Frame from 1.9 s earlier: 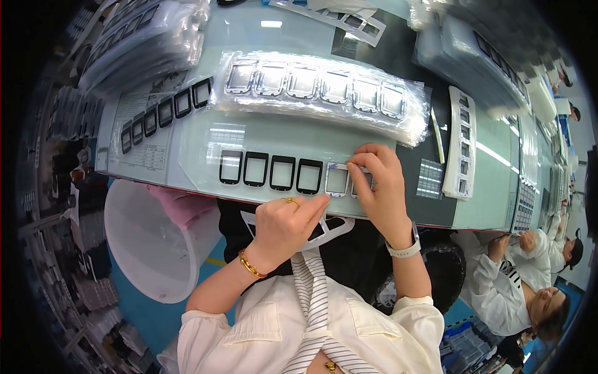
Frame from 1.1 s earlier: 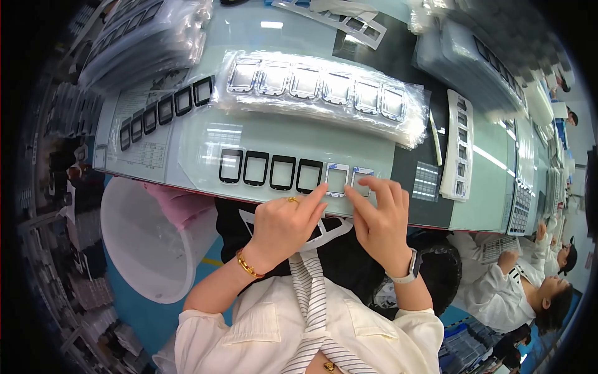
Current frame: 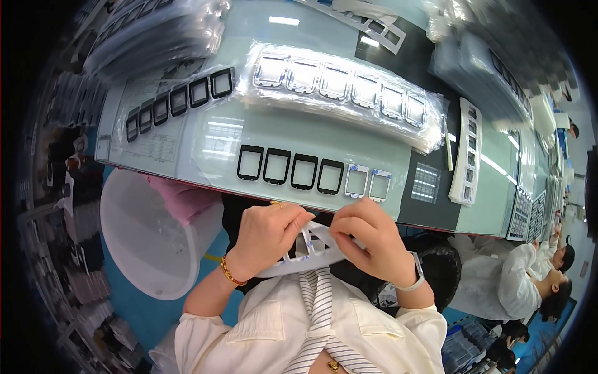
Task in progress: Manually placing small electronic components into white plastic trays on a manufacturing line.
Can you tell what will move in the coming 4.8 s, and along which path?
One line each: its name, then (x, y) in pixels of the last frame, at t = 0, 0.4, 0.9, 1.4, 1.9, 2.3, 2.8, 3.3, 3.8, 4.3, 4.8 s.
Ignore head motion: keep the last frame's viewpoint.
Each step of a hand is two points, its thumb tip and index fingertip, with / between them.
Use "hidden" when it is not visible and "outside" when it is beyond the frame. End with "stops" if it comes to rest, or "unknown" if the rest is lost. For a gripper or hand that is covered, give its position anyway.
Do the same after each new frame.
white die-cut backing strip: (304, 257) (311, 241) (310, 241) (311, 241) (313, 244) (316, 244) (316, 245) (317, 245) (310, 247) (290, 241) (293, 235)
white adhesive frame with blue marks: (313, 239) (333, 180) (331, 180) stops
white adhesive frame with blue marks: hidden hidden hidden hidden hidden hidden hidden hidden (314, 237) (297, 219) (306, 175)
left hand: (307, 219)/(302, 219) (312, 212)/(312, 204) (316, 209)/(318, 199) (315, 206)/(319, 195) (323, 210)/(331, 200) (326, 209)/(335, 198) (326, 209)/(334, 199) (328, 212)/(333, 196) (303, 227)/(301, 218) (279, 213)/(274, 210) (293, 207)/(294, 197)
right hand: (340, 233)/(339, 228) (354, 171)/(355, 168) (350, 170)/(351, 168) (349, 170)/(350, 166) (348, 171)/(349, 167) (350, 167)/(350, 162) (353, 172)/(348, 160) (354, 205)/(344, 190) (340, 229)/(334, 222) (320, 213)/(319, 209) (325, 162)/(328, 161)

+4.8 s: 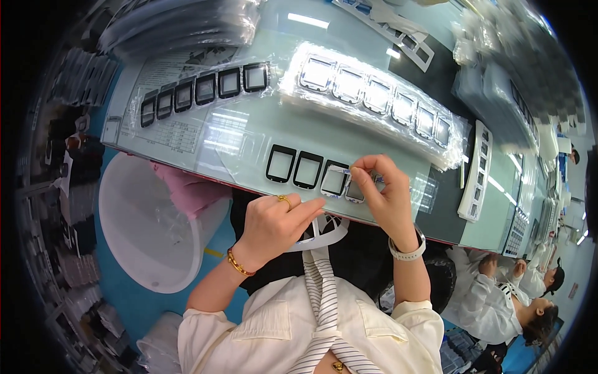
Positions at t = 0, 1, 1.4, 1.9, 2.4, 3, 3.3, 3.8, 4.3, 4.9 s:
white die-cut backing strip: (316, 239) (317, 240) (318, 241) (319, 240) (317, 256) (311, 246) (301, 244) (303, 232) stops
white adhesive frame with blue marks: hidden hidden hidden hidden hidden (313, 236) (310, 217) (309, 173) stops
left hand: (317, 211)/(320, 202) (321, 209)/(328, 199) (326, 211)/(335, 201) (330, 208)/(337, 200) (332, 233)/(333, 207) (299, 225)/(299, 222) (285, 215)/(282, 213) (293, 204)/(297, 193) (293, 203)/(297, 191) (301, 205)/(311, 193)
right hand: (354, 171)/(356, 169) (353, 171)/(354, 167) (353, 170)/(357, 167) (350, 165)/(353, 160) (354, 214)/(346, 195) (331, 227)/(328, 219) (335, 203)/(334, 198) (330, 161)/(332, 157) stops

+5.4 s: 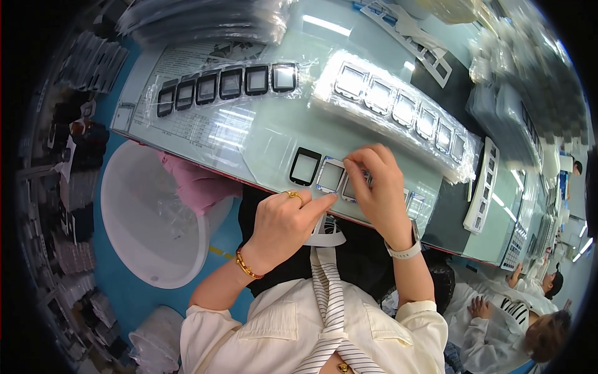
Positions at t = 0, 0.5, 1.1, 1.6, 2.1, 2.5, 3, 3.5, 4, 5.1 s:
white die-cut backing strip: (323, 238) (325, 238) (325, 239) (320, 257) (319, 250) (298, 234) (280, 228) (280, 228) (280, 227) (287, 228)
white adhesive frame with blue marks: hidden hidden hidden hidden (312, 243) (312, 218) (304, 169) stops
left hand: (324, 208)/(333, 197) (324, 207)/(333, 197) (323, 206)/(331, 197) (322, 235)/(321, 211) (308, 230)/(307, 228) (285, 215)/(282, 219) (297, 202)/(294, 192) (296, 201)/(295, 190) (293, 196)/(299, 184) (300, 199)/(308, 189)
right hand: (350, 164)/(352, 161) (359, 162)/(352, 152) (351, 179)/(332, 160) (336, 237)/(324, 210) (336, 227)/(330, 221) (337, 205)/(337, 200) (328, 158)/(330, 154) stops

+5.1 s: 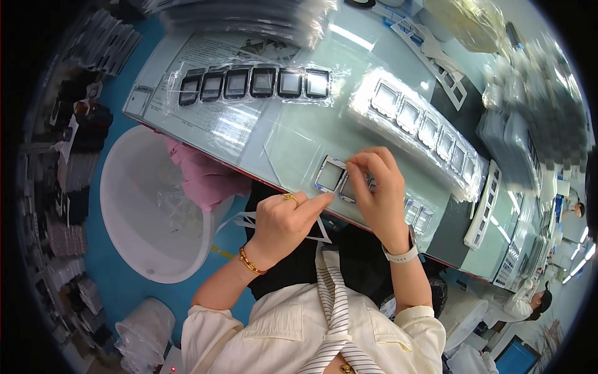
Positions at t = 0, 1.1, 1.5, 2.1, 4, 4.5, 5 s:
clear film sheet with six black screen frames: (380, 200) (380, 200) (380, 200) (380, 200) (380, 200) (380, 203) (423, 134)
white die-cut backing strip: (304, 233) (341, 234) (417, 277) hidden hidden hidden hidden
white adhesive frame with blue marks: (393, 205) (393, 205) (393, 205) (393, 205) (393, 205) (392, 209) (433, 141)
white adhesive frame with blue marks: (374, 195) (374, 195) (374, 195) (374, 195) (374, 195) (371, 198) (413, 128)
white adhesive frame with blue marks: (349, 187) (349, 187) (349, 187) (349, 187) (349, 187) (351, 186) (392, 112)
white adhesive frame with blue marks: (329, 176) (329, 175) (329, 175) (329, 175) (329, 175) (328, 177) (368, 96)
transparent cover film: hidden hidden (203, 141) (214, 136) (383, 198) (389, 206) (427, 136)
left hand: (319, 204)/(328, 196) (329, 237)/(340, 227) (247, 181)/(249, 179) (168, 112)/(165, 114) (320, 184)/(322, 142) (311, 180)/(319, 125) (359, 83)/(349, 47)
right hand: (353, 166)/(354, 162) (352, 234)/(346, 214) (411, 278)/(419, 275) (409, 287)/(410, 276) (412, 226)/(438, 201) (444, 239)/(445, 246) (473, 169)/(470, 178)

